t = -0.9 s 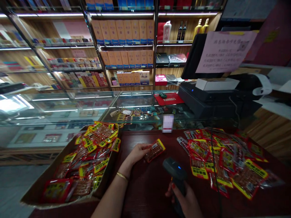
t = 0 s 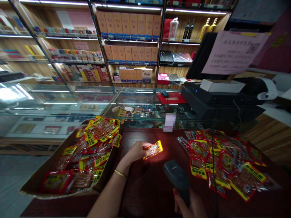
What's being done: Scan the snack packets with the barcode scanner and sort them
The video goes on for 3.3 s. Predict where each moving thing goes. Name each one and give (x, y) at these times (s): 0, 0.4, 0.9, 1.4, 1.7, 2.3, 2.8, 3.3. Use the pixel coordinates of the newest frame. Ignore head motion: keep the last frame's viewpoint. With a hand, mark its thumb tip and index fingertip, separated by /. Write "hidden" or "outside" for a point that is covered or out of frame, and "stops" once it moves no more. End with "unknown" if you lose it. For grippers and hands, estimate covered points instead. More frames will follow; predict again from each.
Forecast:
black handheld barcode scanner: (179, 179) (176, 177) (187, 181) (190, 185) (186, 182) (185, 180) stops
small yellow-edged red snack packet: (153, 150) (154, 151) (155, 143) hidden hidden hidden hidden hidden
long snack packet with yellow ends: hidden hidden hidden hidden hidden (103, 146) (150, 142) (156, 151)
left hand: (151, 154)/(155, 152) (151, 154)/(157, 150) (157, 143)/(156, 139) (181, 146)/(181, 140) (103, 157)/(106, 150) (96, 145)/(98, 144) (146, 141)/(145, 139) (145, 147)/(149, 146)
right hand: (174, 189)/(174, 198) (172, 186)/(172, 195) (185, 186)/(176, 182) (186, 191)/(180, 184) (183, 191)/(178, 185) (182, 189)/(177, 185) (183, 187)/(176, 185) (183, 185)/(177, 181)

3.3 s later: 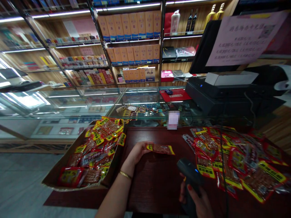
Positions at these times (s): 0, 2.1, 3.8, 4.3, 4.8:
long snack packet with yellow ends: (160, 149) (157, 148) (190, 134) stops
small clear dark snack packet: hidden hidden hidden (150, 138) (159, 144)
left hand: (149, 145)/(153, 144) (153, 145)/(152, 141) (91, 160)/(92, 153) (149, 146)/(150, 138) (155, 146)/(157, 142)
right hand: (187, 183)/(181, 178) (182, 185)/(182, 194) unknown

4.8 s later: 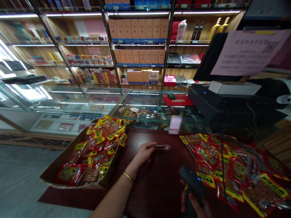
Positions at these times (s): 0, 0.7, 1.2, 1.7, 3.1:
black handheld barcode scanner: (193, 184) (185, 183) (186, 184) (187, 185) (192, 187)
left hand: (156, 149)/(158, 145) (158, 149)/(157, 144) (158, 149)/(156, 144) (158, 147)/(155, 143) (93, 173)/(93, 170)
right hand: (190, 191)/(183, 185) (180, 191)/(180, 201) unknown

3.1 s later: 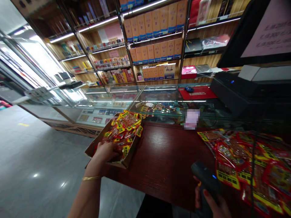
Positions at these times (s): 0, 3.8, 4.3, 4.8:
black handheld barcode scanner: (207, 182) hidden hidden (192, 165)
left hand: (116, 155)/(116, 153) (164, 137)/(167, 135) stops

